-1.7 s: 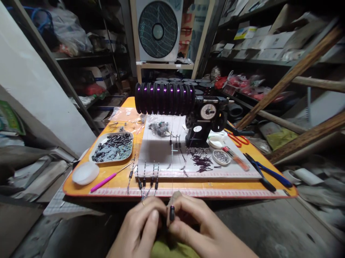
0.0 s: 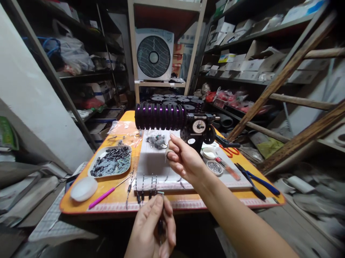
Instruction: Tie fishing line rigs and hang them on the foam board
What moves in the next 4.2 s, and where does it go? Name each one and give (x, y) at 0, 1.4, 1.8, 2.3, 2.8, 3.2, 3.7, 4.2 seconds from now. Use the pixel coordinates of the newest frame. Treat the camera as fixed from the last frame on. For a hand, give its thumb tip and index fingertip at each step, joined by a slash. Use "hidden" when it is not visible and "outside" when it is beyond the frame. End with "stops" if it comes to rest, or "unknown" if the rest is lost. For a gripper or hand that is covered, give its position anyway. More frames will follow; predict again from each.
fishing line rig with black sinker: (161, 219) (162, 211) (168, 189) (174, 164) (166, 219) (169, 219) (158, 218) hidden
fishing line rig with black sinker: (168, 154) (168, 154) (168, 154) (168, 154) (168, 154) (168, 154) (168, 154) (175, 170)
left hand: (163, 197)/(172, 213) (163, 206)/(167, 231) (174, 160)/(173, 145) (174, 154)/(176, 165) (169, 188)/(176, 201) (166, 194)/(175, 206) (156, 195)/(156, 181) (174, 180)/(171, 167)
right hand: (173, 134)/(176, 150) (174, 134)/(177, 149) (177, 127)/(165, 142) (176, 128)/(180, 140) (172, 131)/(177, 143) (171, 131)/(176, 144) (182, 137)/(176, 137) (178, 140)/(176, 154)

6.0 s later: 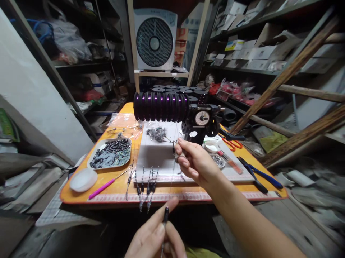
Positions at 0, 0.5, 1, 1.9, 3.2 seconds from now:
fishing line rig with black sinker: (166, 214) (166, 208) (167, 210) (169, 172) (168, 206)
right hand: (179, 138)/(178, 152) (176, 157)/(164, 165) (168, 226)/(171, 224) (175, 128)/(182, 142) (178, 128)/(183, 143)

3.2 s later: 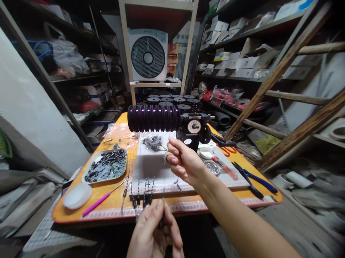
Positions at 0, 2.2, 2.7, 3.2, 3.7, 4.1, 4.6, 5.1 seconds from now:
fishing line rig with black sinker: (162, 219) (162, 226) (163, 225) (167, 215) (170, 188) (168, 191) (170, 208) (168, 198)
right hand: (170, 138)/(176, 153) (164, 208)/(164, 212) (164, 214)/(163, 216) (168, 213)/(167, 215) (180, 142)/(166, 148) (172, 134)/(178, 147) (171, 134)/(176, 148) (171, 134)/(173, 149)

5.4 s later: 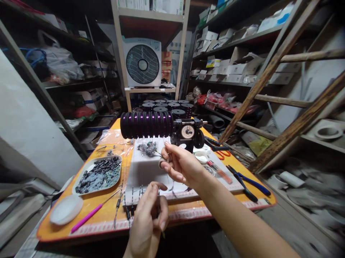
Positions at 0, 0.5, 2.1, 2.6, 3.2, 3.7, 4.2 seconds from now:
fishing line rig with black sinker: (160, 211) (153, 194) (159, 196) stops
fishing line rig with black sinker: (164, 164) (164, 164) (165, 232) (159, 244) (162, 229) (166, 188) (164, 195)
left hand: (157, 185)/(164, 190) (153, 201)/(148, 184) unknown
right hand: (166, 143)/(165, 157) (167, 148)/(163, 145) (170, 156)/(167, 169) (166, 209)/(154, 214) (171, 215)/(168, 237) (186, 165)/(176, 167) (168, 146)/(174, 162)

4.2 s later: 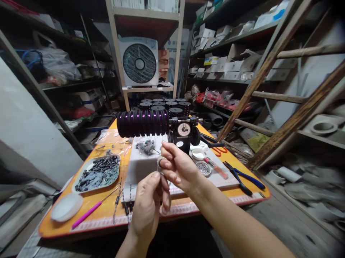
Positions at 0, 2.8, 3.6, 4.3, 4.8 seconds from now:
fishing line rig with black sinker: (161, 191) (161, 208) (156, 199) (160, 218) (158, 220)
left hand: (158, 173)/(165, 189) (155, 204)/(162, 210) (163, 167)/(170, 178) (159, 195)/(168, 211) (158, 199)/(166, 219)
right hand: (164, 143)/(170, 159) (164, 216)/(164, 220) (165, 137)/(169, 152) stops

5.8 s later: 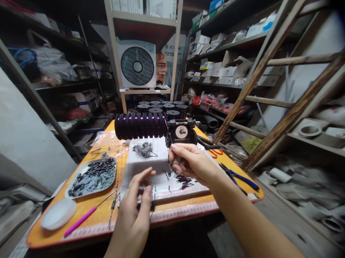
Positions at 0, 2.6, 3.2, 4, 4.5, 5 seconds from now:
fishing line rig with black sinker: (169, 179) (171, 227) (168, 191) (164, 216) (160, 221) (162, 221)
left hand: (156, 189)/(151, 172) (158, 211)/(163, 195) (169, 175)/(176, 186) (163, 198)/(178, 205) (163, 213)/(170, 230) (163, 210)/(177, 223)
right hand: (172, 146)/(171, 161) (170, 238)/(172, 244) (175, 146)/(166, 161) (172, 147)/(171, 164) (161, 203)/(159, 207) (164, 202)/(161, 206)

